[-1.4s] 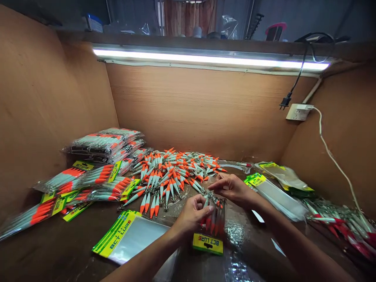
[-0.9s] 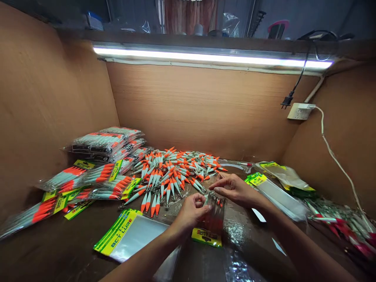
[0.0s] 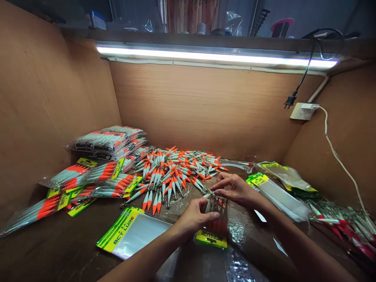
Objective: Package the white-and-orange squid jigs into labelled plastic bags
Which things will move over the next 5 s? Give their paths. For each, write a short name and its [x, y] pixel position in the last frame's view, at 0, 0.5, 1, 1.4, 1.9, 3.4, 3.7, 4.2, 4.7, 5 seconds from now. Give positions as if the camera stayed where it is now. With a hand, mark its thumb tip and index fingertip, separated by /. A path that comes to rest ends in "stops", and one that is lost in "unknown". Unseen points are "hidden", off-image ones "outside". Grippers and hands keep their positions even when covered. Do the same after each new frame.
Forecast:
labelled bag of squid jigs: [214, 223] [213, 228] [209, 222] [211, 226] [212, 242] [228, 257] [226, 259] [227, 263] [226, 267] [227, 267]
left hand: [222, 216]/[222, 209] [222, 212]/[222, 199] [207, 191]/[213, 193] [209, 191]/[214, 190] [213, 200]/[216, 214] [222, 217]/[219, 223] [221, 221]/[218, 228] [225, 241]/[230, 214] [221, 251]/[228, 234] [214, 274]/[224, 235]
right hand: [214, 193]/[211, 192] [215, 196]/[210, 196] [213, 189]/[208, 184] [211, 187]/[204, 184] [211, 192]/[211, 196] [229, 216]/[231, 222] [230, 222]/[229, 224] [235, 225]/[231, 227] [244, 247]/[228, 238] [250, 247]/[235, 236]

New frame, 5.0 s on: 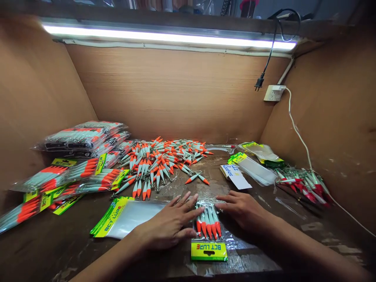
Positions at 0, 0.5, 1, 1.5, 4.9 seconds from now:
labelled bag of squid jigs: [208, 227] [207, 222] [196, 190] [59, 163] hidden
left hand: [197, 234]/[205, 205] [203, 208]/[204, 195] [188, 177]/[190, 178] [44, 162]/[14, 158] [78, 202]/[105, 180]
right hand: [227, 210]/[215, 204] [210, 194]/[213, 195] [219, 181]/[216, 175] [218, 185]/[214, 177] [212, 204]/[208, 189]

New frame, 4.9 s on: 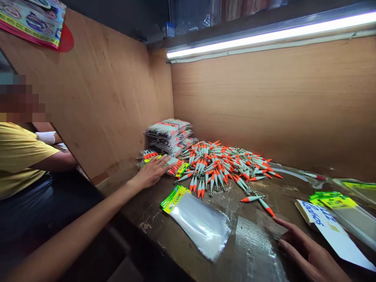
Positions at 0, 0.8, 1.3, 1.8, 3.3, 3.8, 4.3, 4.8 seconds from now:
labelled bag of squid jigs: [160, 161] [134, 150] hidden hidden hidden hidden hidden hidden
labelled bag of squid jigs: [176, 168] [176, 168] [176, 168] [176, 168] [123, 207] hidden hidden hidden
labelled bag of squid jigs: hidden hidden [150, 155] [149, 156] [125, 183] hidden hidden hidden
folded white card with blue writing: [332, 231] [332, 231] [332, 231] [332, 231] [332, 231] [332, 231] [332, 231] [320, 216]
left hand: [159, 173]/[175, 164] [134, 154]/[130, 150] unknown

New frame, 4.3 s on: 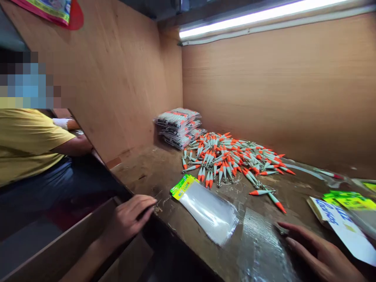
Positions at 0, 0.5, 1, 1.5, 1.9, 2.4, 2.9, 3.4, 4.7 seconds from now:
folded white card with blue writing: [344, 227] [339, 213] [292, 202] [247, 175] [251, 167] [269, 185] [277, 190] [278, 194] [270, 207]
white-and-orange squid jig: [277, 202] [277, 202] hidden hidden hidden [277, 193] [271, 199] [266, 205] [268, 222]
white-and-orange squid jig: [259, 193] hidden hidden hidden hidden hidden hidden hidden [266, 217]
left hand: [147, 211]/[154, 205] [269, 203]/[278, 201] [247, 196]/[274, 180] [219, 171]/[233, 162] [224, 169]/[235, 156] [236, 186]/[249, 173] [245, 193]/[259, 179] [257, 212]/[256, 182] [256, 231]/[254, 194]
right hand: [289, 241]/[279, 224] [343, 231]/[343, 209] [283, 198]/[278, 211] [263, 187]/[253, 175] [265, 186]/[261, 186] [296, 203]/[289, 199] [273, 207]/[265, 205] [293, 196]/[293, 199] [239, 167]/[241, 164]

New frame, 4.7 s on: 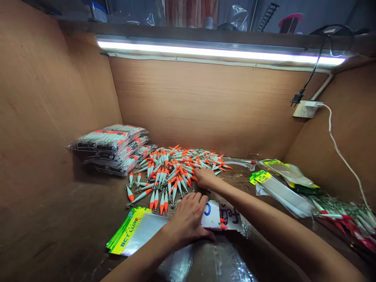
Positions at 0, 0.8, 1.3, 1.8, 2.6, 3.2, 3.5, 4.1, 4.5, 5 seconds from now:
folded white card with blue writing: [219, 216] [213, 211] [217, 214] [220, 211] [216, 210] [217, 215] [217, 216] [216, 213] [218, 215] [216, 217]
white-and-orange squid jig: [223, 227] [221, 225] [219, 224] [220, 222] [221, 219] [223, 225] [222, 227] [222, 224] [224, 226] hidden
white-and-orange squid jig: hidden hidden hidden hidden [233, 197] [220, 207] [220, 209] [219, 207] [223, 209] hidden
white-and-orange squid jig: hidden hidden hidden hidden hidden hidden hidden [235, 187] [225, 205] [221, 207]
left hand: [216, 244]/[208, 204] [220, 236]/[210, 201] [216, 240]/[210, 203] [199, 209]/[203, 204] [215, 233]/[208, 200] [218, 240]/[210, 202] [218, 240]/[209, 202] [216, 241]/[210, 202] [218, 240]/[213, 201] [220, 235]/[219, 201]
right hand: [194, 181]/[195, 176] [222, 210]/[221, 210] [207, 177]/[206, 177] [213, 173]/[207, 167] [240, 198]/[238, 197] [221, 184]/[219, 187] [218, 162]/[219, 159] [240, 193]/[237, 192] [231, 206]/[228, 205] [224, 208]/[219, 207]

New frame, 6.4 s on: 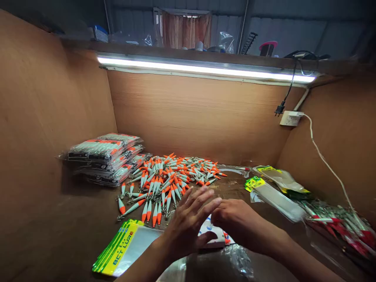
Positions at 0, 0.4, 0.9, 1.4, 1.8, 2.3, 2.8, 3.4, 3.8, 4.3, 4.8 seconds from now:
folded white card with blue writing: [211, 233] [205, 230] [228, 233] [228, 233] [235, 229] [248, 222] [243, 238] [235, 248] [235, 245] [233, 243] [239, 241]
clear bag with yellow label: hidden [184, 197] [201, 202] [197, 209] [190, 212] [196, 219] [219, 232] [204, 226] [203, 226] [206, 228] [209, 225]
left hand: [216, 233]/[218, 201] [182, 181]/[180, 192] [194, 194]/[191, 206] [198, 200]/[197, 203] [195, 203]/[197, 203] [200, 211]/[204, 211] [213, 250]/[217, 238] [223, 257]/[215, 234] [218, 244]/[211, 240] [209, 225]/[210, 230] [219, 243]/[216, 225]
right hand: [220, 218]/[221, 224] [198, 246]/[197, 206] [226, 209]/[221, 201] [225, 209]/[220, 200] [235, 249]/[232, 236] [261, 241]/[249, 206] [259, 255]/[241, 218] [246, 269]/[234, 224] [245, 266]/[237, 222] [248, 265]/[236, 220] [255, 263]/[240, 217]

